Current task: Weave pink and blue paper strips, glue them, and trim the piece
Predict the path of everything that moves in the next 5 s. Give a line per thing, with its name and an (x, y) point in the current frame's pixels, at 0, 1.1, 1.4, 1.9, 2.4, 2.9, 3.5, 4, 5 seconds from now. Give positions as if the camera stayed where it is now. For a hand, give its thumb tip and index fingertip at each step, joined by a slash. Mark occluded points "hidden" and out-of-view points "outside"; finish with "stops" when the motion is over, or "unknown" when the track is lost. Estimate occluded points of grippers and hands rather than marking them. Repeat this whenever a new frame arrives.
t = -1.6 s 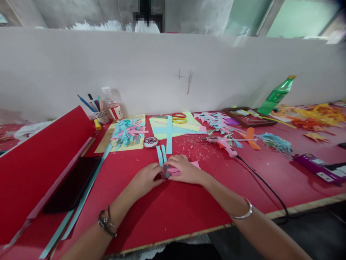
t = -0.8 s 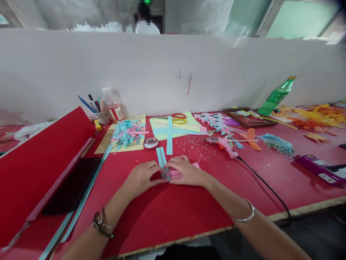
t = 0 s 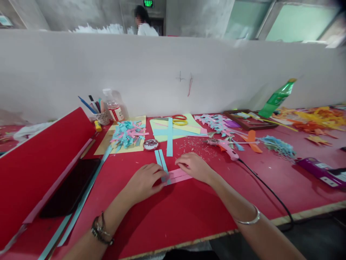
left hand: (164, 183)/(167, 177) (163, 181)/(170, 180) (163, 181)/(170, 180) (162, 180)/(170, 179) (163, 180)/(170, 178) (162, 181)/(170, 178) (173, 174)/(168, 173) (176, 174)/(167, 175) (168, 167)/(165, 176)
right hand: (179, 163)/(176, 166) (181, 167)/(176, 168) (185, 165)/(179, 166) (183, 169)/(181, 170) (183, 164)/(181, 165) (181, 165)/(180, 166) (182, 163)/(178, 160) (182, 166)/(175, 166) (183, 180)/(176, 168)

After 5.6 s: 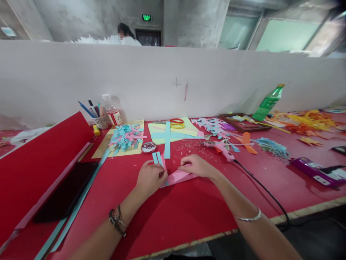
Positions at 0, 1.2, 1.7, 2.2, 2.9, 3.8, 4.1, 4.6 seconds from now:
left hand: (166, 170)/(163, 178) (166, 171)/(162, 178) (166, 173)/(165, 178) (163, 174)/(164, 178) (161, 180)/(165, 176) (162, 178)/(166, 174) stops
right hand: (180, 168)/(184, 171) (167, 171)/(165, 161) (179, 154)/(180, 149) (184, 153)/(182, 148) (177, 171)/(174, 171) stops

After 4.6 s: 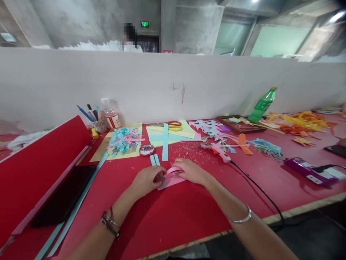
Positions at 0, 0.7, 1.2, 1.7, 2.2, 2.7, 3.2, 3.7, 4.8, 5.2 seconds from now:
left hand: (159, 181)/(166, 175) (160, 181)/(167, 173) (162, 179)/(163, 176) (165, 174)/(164, 173) (160, 171)/(160, 177) (160, 170)/(160, 177) (160, 170)/(159, 177) (160, 171)/(159, 177) (160, 171)/(159, 177) (164, 175)/(164, 175)
right hand: (175, 173)/(172, 172) (175, 174)/(171, 174) (172, 168)/(168, 169) (168, 171)/(165, 169) (174, 166)/(166, 160) (173, 178)/(169, 174) (172, 176)/(170, 173) (172, 177)/(168, 174) (178, 166)/(172, 170) (182, 164)/(175, 164)

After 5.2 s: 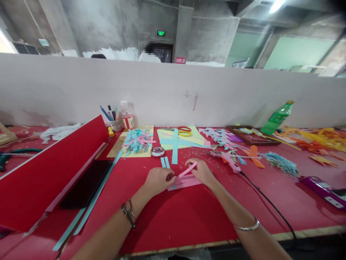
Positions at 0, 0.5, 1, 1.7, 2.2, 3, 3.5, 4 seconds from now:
long light blue paper strip: (70, 229) hidden hidden hidden hidden (90, 209) (89, 210) (102, 196)
long light blue paper strip: (98, 191) (108, 173) (118, 155) (122, 155) (121, 153) (94, 208) (105, 190) (105, 190)
left hand: (173, 177)/(173, 177) (128, 154)/(124, 150) (120, 159)/(112, 161) (118, 159)/(117, 161) (115, 159)/(116, 160) (98, 192)/(116, 170) (106, 183)/(113, 177) (113, 153)/(113, 154)

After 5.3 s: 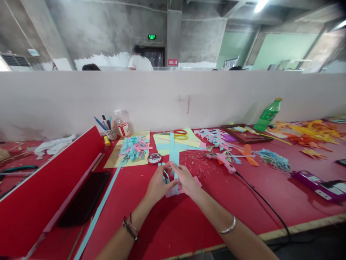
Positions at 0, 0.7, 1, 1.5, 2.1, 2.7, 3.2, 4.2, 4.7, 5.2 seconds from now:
long light blue paper strip: (175, 172) (171, 176) (172, 172) (172, 169) (170, 181) (168, 172) (168, 171) (166, 164) (165, 160) (165, 161)
left hand: (178, 180)/(172, 170) (171, 171)/(173, 182) (175, 175)/(182, 184) (175, 179)/(172, 188) (171, 185)/(164, 194) (165, 173)/(166, 178) (163, 170)/(164, 178) (153, 163)/(154, 171) (150, 162)/(151, 169) (149, 161)/(151, 168)
right hand: (171, 163)/(166, 166) (169, 166)/(172, 171) (174, 162)/(175, 168) (178, 158)/(181, 152) (168, 180)/(171, 184) (171, 172)/(171, 176) (171, 170)/(172, 175) (177, 162)/(177, 165) (181, 159)/(181, 157) (181, 158)/(183, 157)

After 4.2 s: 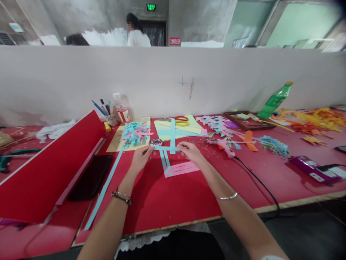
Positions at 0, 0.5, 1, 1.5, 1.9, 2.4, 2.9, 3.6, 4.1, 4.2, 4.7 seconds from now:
long light blue paper strip: (166, 148) (165, 145) (165, 145) (165, 144) (165, 144) (164, 149) (166, 146) (176, 145) (179, 147) stops
left hand: (154, 147)/(154, 155) (151, 146)/(151, 153) (149, 145)/(151, 152) (148, 145)/(151, 152) (148, 145)/(149, 152) (152, 147)/(152, 155) (145, 144)/(149, 148) (172, 166)/(173, 166) (170, 171)/(172, 171) stops
right hand: (178, 146)/(178, 149) (181, 143)/(181, 142) (182, 143)/(183, 142) (184, 142)/(184, 141) (185, 144)/(185, 145) (177, 149)/(175, 148) (179, 148)/(178, 151) (187, 146)/(185, 147) (195, 160)/(197, 155) (195, 168)/(198, 158) (190, 169)/(189, 159)

